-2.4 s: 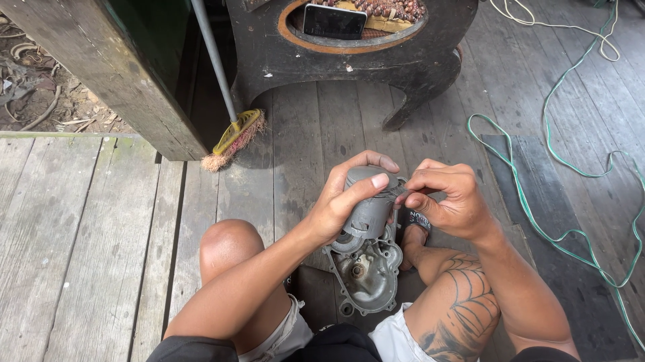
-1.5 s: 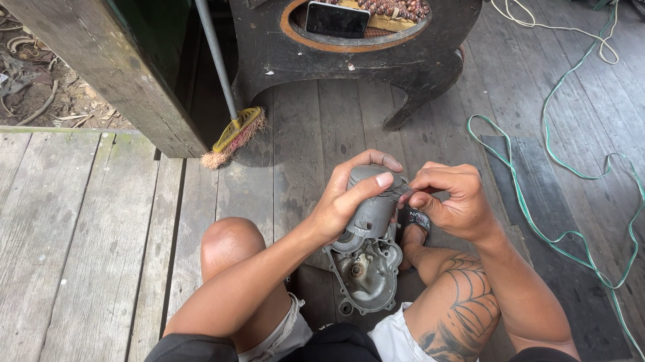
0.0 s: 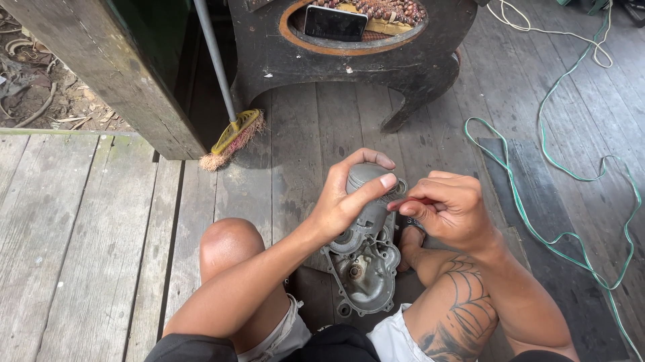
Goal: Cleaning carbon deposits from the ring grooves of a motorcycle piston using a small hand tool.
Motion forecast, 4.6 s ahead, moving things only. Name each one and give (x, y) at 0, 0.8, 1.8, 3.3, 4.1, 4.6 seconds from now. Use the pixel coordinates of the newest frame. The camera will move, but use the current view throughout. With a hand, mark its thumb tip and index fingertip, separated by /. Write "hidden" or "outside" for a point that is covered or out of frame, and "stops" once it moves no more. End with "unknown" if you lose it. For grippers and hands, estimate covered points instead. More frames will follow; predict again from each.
gray metal piston: (367, 198) (364, 196) (358, 206) stops
small red-handled brush: (411, 202) (395, 212) (412, 192) (394, 212) (366, 239) (411, 197)
left hand: (391, 181)/(392, 169) (383, 175)/(387, 167) (371, 179)/(378, 175) (364, 179)/(371, 173) (369, 179)/(375, 174) (373, 185)/(378, 177)
right hand: (394, 206)/(408, 214) (380, 214)/(395, 219) (396, 190)/(412, 202) (376, 215)/(399, 224) (350, 250)/(379, 247) (394, 197)/(410, 209)

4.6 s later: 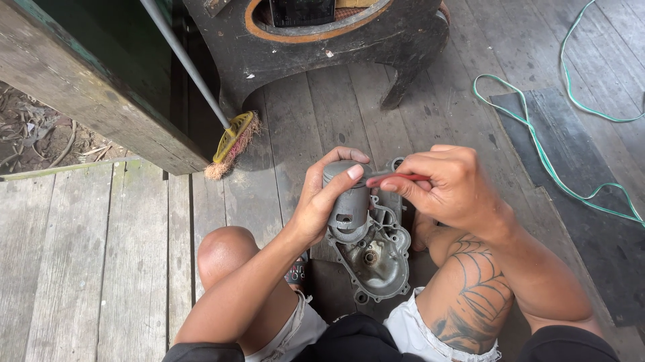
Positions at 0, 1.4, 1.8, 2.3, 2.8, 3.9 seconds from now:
small red-handled brush: (401, 178) (395, 184) (388, 194) (395, 185) (396, 182) (396, 176)
left hand: (358, 172)/(367, 162) (360, 174)/(366, 166) (367, 179)/(372, 172) (361, 172)/(367, 165) (361, 175)/(369, 162) (341, 166)/(357, 155)
right hand: (381, 181)/(403, 190) (376, 185)/(400, 196) (368, 196)/(396, 205) (374, 190)/(402, 198) (376, 186)/(404, 195) (376, 179)/(401, 191)

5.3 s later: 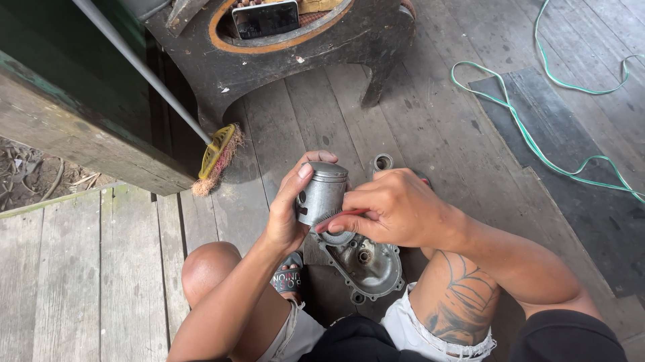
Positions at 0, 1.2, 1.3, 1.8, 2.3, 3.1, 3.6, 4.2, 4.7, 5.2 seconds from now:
gray metal piston: (321, 194) (318, 196) (319, 197) (319, 197) (320, 196) (321, 197) (328, 205) (343, 207) (343, 209) (338, 207)
small red-handled brush: (345, 215) (357, 199) (362, 187) (362, 193) (353, 204) (366, 180) (359, 190) (368, 194) (386, 172) (366, 214)
left hand: (304, 169)/(333, 157) (298, 168)/(328, 161) (300, 168)/(329, 161) (298, 168)/(329, 161) (295, 167)/(328, 159) (298, 169)/(330, 161) (300, 176)/(338, 170) (370, 227)/(349, 167) (369, 220)/(352, 183) (365, 216)/(348, 179)
right hand: (328, 227)/(363, 222) (333, 211)/(366, 214) (341, 191)/(376, 201) (339, 199)/(373, 205) (331, 212)/(366, 216) (345, 187)/(376, 196) (338, 192)/(371, 203) (345, 200)/(377, 211) (366, 173)/(395, 186) (347, 224)/(384, 225)

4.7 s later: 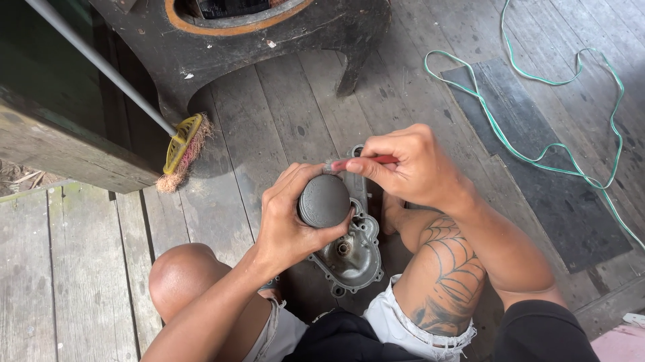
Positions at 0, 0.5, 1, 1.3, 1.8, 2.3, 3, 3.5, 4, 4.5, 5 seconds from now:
small red-handled brush: (369, 161) (350, 206) (346, 221) (361, 177) (348, 223) (352, 209) (353, 222) (363, 185) (374, 174) (359, 214) (369, 213)
left hand: (351, 211)/(333, 174) (347, 207)/(330, 169) (355, 212)/(333, 169) (349, 208)/(334, 170) (361, 225)/(336, 167) (354, 210)/(339, 164) (360, 212)/(339, 159) (357, 211)/(342, 161) (355, 215)/(342, 163) (357, 222)/(341, 164) (353, 220)/(333, 159)
right hand: (348, 163)/(378, 176) (330, 217)/(368, 216) (329, 236)/(367, 230) (338, 182)/(371, 195) (331, 240)/(373, 229) (333, 224)/(372, 220) (336, 236)/(377, 227) (345, 191)/(382, 198) (353, 177)/(389, 187) (346, 227)/(369, 224) (357, 227)/(378, 223)

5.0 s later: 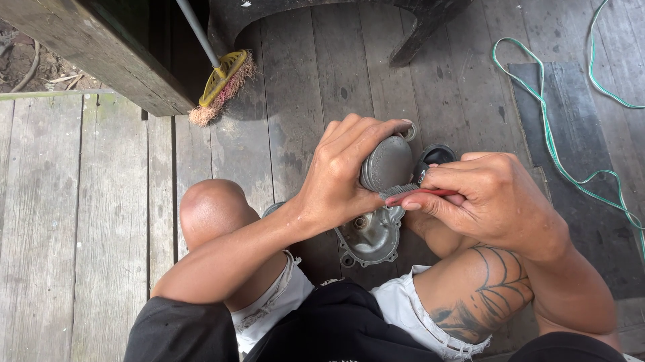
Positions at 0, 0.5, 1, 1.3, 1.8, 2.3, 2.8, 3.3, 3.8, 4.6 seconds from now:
small red-handled brush: (425, 193) (440, 178) (445, 165) (448, 145) (426, 159) (406, 189) (436, 158) (442, 135) (421, 162) (417, 138)
left hand: (403, 197)/(406, 125) (394, 193)/(403, 122) (399, 191)/(411, 127) (403, 192)/(411, 129) (402, 184)/(404, 122) (400, 181)/(396, 116) (404, 182)/(404, 117) (406, 178)/(405, 113) (398, 180)/(400, 114) (406, 178)/(415, 121)
right hand: (408, 205)/(432, 206) (424, 186)/(439, 184) (425, 169)/(435, 175) (426, 145)/(445, 128) (415, 160)/(422, 152) (393, 193)/(397, 185) (422, 162)/(423, 151) (426, 135)/(435, 123) (408, 164)/(418, 155) (414, 144)/(418, 134)

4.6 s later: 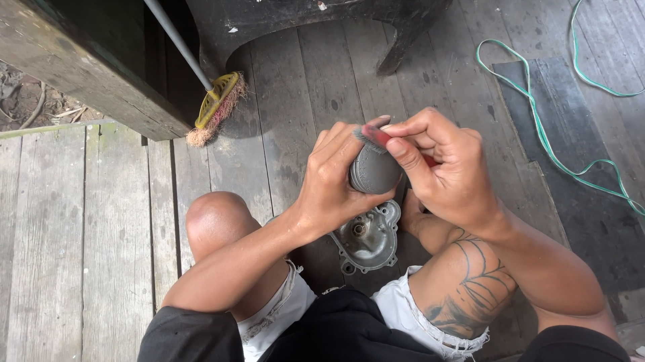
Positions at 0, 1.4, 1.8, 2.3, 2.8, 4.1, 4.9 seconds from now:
gray metal piston: (375, 168) (400, 170) (375, 146) (386, 154) (393, 153) (382, 143) (357, 137)
small red-handled brush: (391, 142) (426, 143) (431, 163) (441, 176) (411, 158) (398, 156) (456, 156)
left hand: (388, 181)/(388, 126) (426, 203)/(414, 143) (409, 178)/(381, 98) (414, 188)/(393, 108) (413, 180)/(404, 109) (404, 168)/(384, 103) (401, 173)/(361, 92)
right hand: (388, 147)/(391, 138) (416, 144)/(421, 136) (422, 165)/(423, 157) (434, 177)/(431, 168) (403, 159)/(409, 151) (391, 158)/(395, 151) (445, 156)/(450, 145)

